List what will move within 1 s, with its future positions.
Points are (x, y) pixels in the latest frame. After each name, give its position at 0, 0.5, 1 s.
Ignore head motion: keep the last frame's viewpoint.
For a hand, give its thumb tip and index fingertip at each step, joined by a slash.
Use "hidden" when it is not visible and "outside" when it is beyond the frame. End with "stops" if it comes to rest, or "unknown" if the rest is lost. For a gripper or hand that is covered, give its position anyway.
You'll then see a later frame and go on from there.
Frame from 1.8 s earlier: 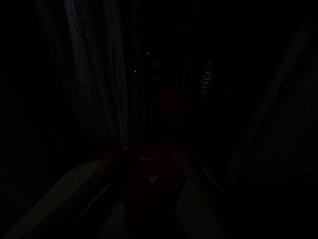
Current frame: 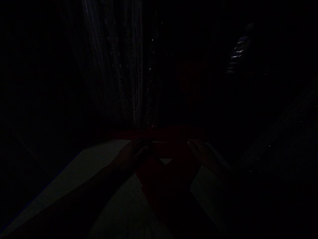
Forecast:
right hand: (187, 144)/(186, 144) (189, 144)/(189, 145) (178, 152)/(176, 146)

